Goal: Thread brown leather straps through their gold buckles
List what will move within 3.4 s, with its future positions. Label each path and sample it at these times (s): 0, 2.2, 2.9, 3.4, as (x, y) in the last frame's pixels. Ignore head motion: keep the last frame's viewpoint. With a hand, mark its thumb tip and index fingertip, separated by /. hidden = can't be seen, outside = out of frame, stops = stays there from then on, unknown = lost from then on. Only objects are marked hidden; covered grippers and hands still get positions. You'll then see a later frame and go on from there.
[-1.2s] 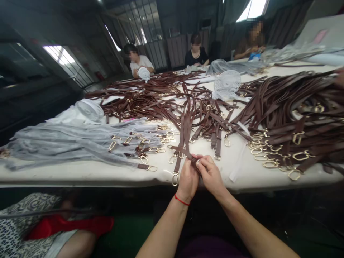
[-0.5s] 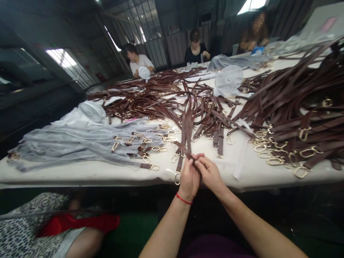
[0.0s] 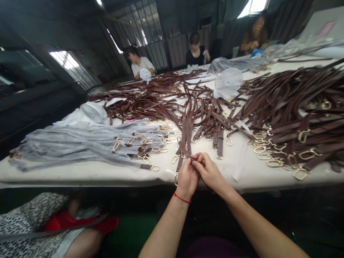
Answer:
brown leather strap with gold buckle and clasps: (191, 159) (176, 140) (160, 142) hidden
left hand: (191, 159)/(196, 156) (160, 137)/(158, 134) (154, 114)/(157, 121) unknown
right hand: (195, 162)/(197, 163) (242, 138)/(242, 133) (219, 134)/(218, 139) (217, 136)/(217, 142)

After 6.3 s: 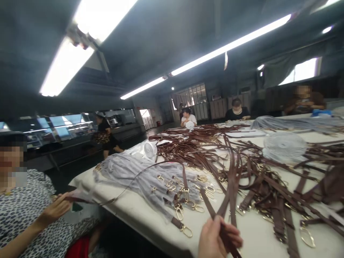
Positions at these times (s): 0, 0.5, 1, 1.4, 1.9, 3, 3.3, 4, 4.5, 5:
short brown leather strap with gold buckle: hidden (250, 192) (250, 192) (251, 193) (249, 210) (275, 249) (280, 253) outside (272, 238) outside

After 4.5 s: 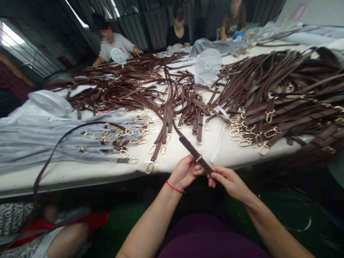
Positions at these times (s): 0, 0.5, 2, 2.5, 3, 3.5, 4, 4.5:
long brown leather strap with rounded tip: (202, 162) (196, 153) (230, 165) (213, 156) (212, 149) (206, 166) stops
short brown leather strap with gold buckle: (184, 140) (190, 148) (184, 144) (182, 143) (199, 146) (188, 140) (186, 141) (184, 145)
left hand: (197, 153)/(196, 160) (202, 156)/(201, 165) (202, 156)/(198, 156) (199, 154)/(199, 154) (206, 166)/(205, 159) (203, 164)/(204, 160) (200, 162)/(202, 160) (194, 155)/(199, 158)
right hand: (211, 173)/(209, 179) (206, 166)/(206, 170) (214, 160)/(211, 159) (203, 155)/(200, 154) (212, 149)/(212, 149) (210, 166)/(214, 180) (204, 169)/(209, 178) (204, 166)/(211, 174)

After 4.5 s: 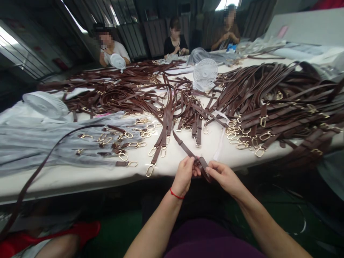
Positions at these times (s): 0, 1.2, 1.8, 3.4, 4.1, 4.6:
long brown leather strap with rounded tip: (205, 168) (204, 168) (203, 167) (202, 158) (194, 157) (206, 153)
short brown leather strap with gold buckle: (185, 147) (185, 148) (183, 147) (181, 142) (185, 136) (185, 136)
left hand: (195, 157)/(199, 160) (196, 161)/(201, 161) (195, 161)/(198, 164) (194, 157)/(198, 158) (196, 154)/(197, 155) (200, 154)/(200, 152)
right hand: (205, 168)/(212, 175) (201, 162)/(203, 173) (197, 160)/(201, 171) (195, 157)/(197, 156) (190, 161)/(189, 161) (204, 151)/(203, 156)

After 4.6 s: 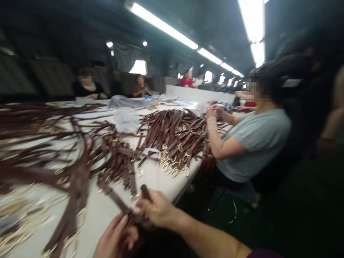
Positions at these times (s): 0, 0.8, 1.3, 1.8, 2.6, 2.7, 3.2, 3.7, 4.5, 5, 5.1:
long brown leather strap with rounded tip: (144, 204) (145, 221) (141, 216) (138, 228) (140, 228) (140, 229) (136, 227) (133, 228) (131, 231) stops
short brown leather strap with gold buckle: (114, 197) (122, 201) hidden hidden (114, 208) (114, 209) (110, 208) (104, 215) (101, 215) stops
right hand: (138, 205)/(141, 211) (138, 211)/(142, 238) (139, 207)/(149, 220) (136, 218)/(140, 222) (134, 215)/(139, 224) (131, 218)/(138, 226) (131, 213)/(137, 220) (129, 213)/(136, 221) (126, 219)/(134, 221) (123, 215)/(129, 220) (122, 215)/(128, 219)

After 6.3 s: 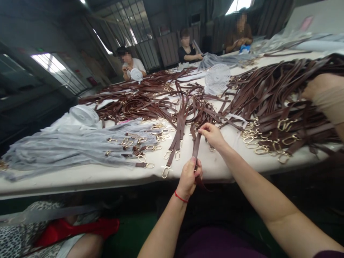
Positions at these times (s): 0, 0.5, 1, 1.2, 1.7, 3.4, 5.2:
long brown leather strap with rounded tip: (196, 149) (198, 158) (202, 157) (205, 159) (206, 155) (210, 164) (221, 162)
short brown leather strap with gold buckle: (194, 140) (192, 138) (194, 136) (193, 138) (190, 140) (190, 149) (200, 151)
left hand: (192, 157)/(200, 165) (200, 158)/(207, 163) (196, 154)/(210, 160) (193, 153)/(205, 156) (197, 147)/(198, 147) (200, 155)/(200, 153) (217, 153)/(215, 154)
right hand: (199, 129)/(201, 131) (194, 147)/(199, 154) (195, 145)/(199, 150) (196, 146)/(196, 139) (197, 149)/(198, 144) (203, 155)/(206, 165) (220, 159)/(218, 169)

